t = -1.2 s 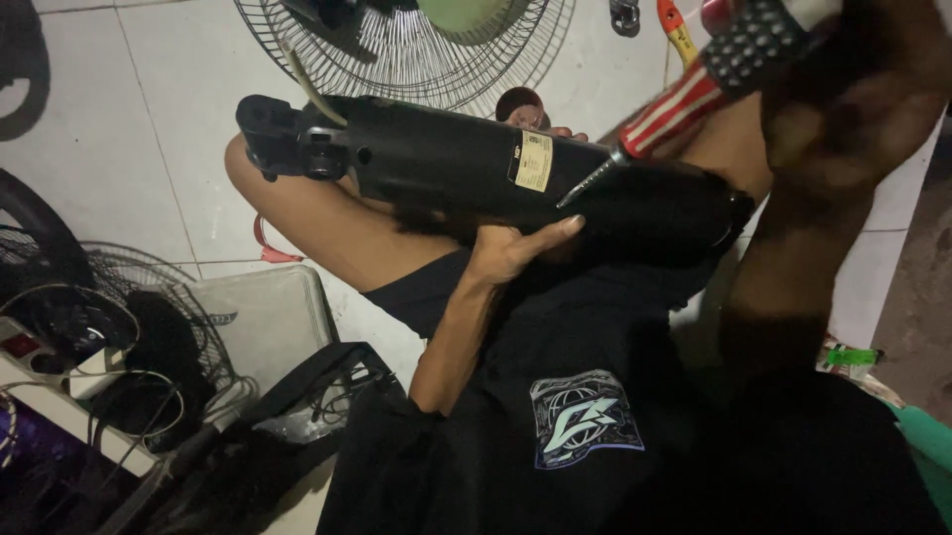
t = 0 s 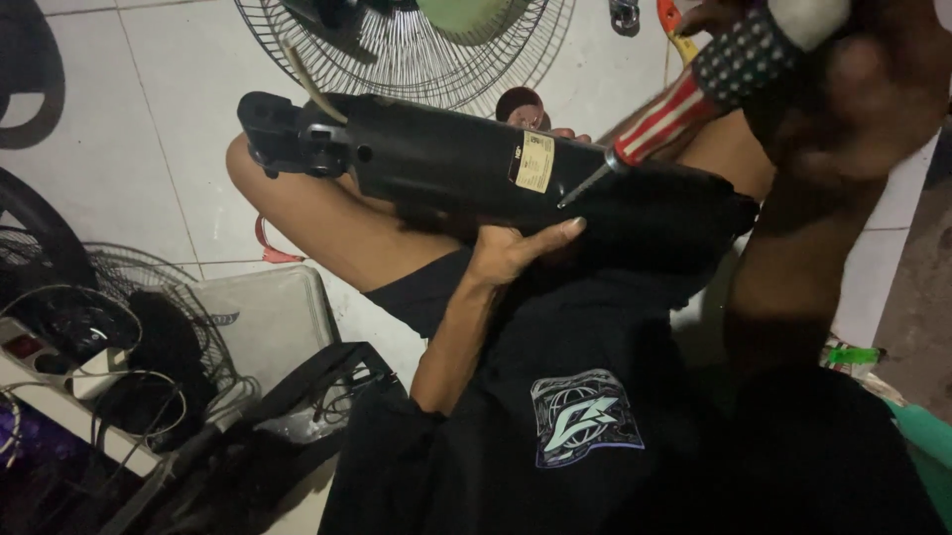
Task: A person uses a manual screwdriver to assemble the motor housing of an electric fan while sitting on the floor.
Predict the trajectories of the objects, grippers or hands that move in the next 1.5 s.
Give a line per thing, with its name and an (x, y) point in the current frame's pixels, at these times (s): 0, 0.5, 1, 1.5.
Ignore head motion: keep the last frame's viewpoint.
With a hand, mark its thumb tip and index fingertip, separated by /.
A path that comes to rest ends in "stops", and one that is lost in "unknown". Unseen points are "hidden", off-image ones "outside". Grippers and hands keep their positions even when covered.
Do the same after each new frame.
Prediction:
American flag patterned screwdriver: (695, 97) (716, 97) (693, 99) (708, 97)
right hand: (859, 57)/outside (760, 147)/(812, 11) (887, 21)/outside (770, 157)/outside

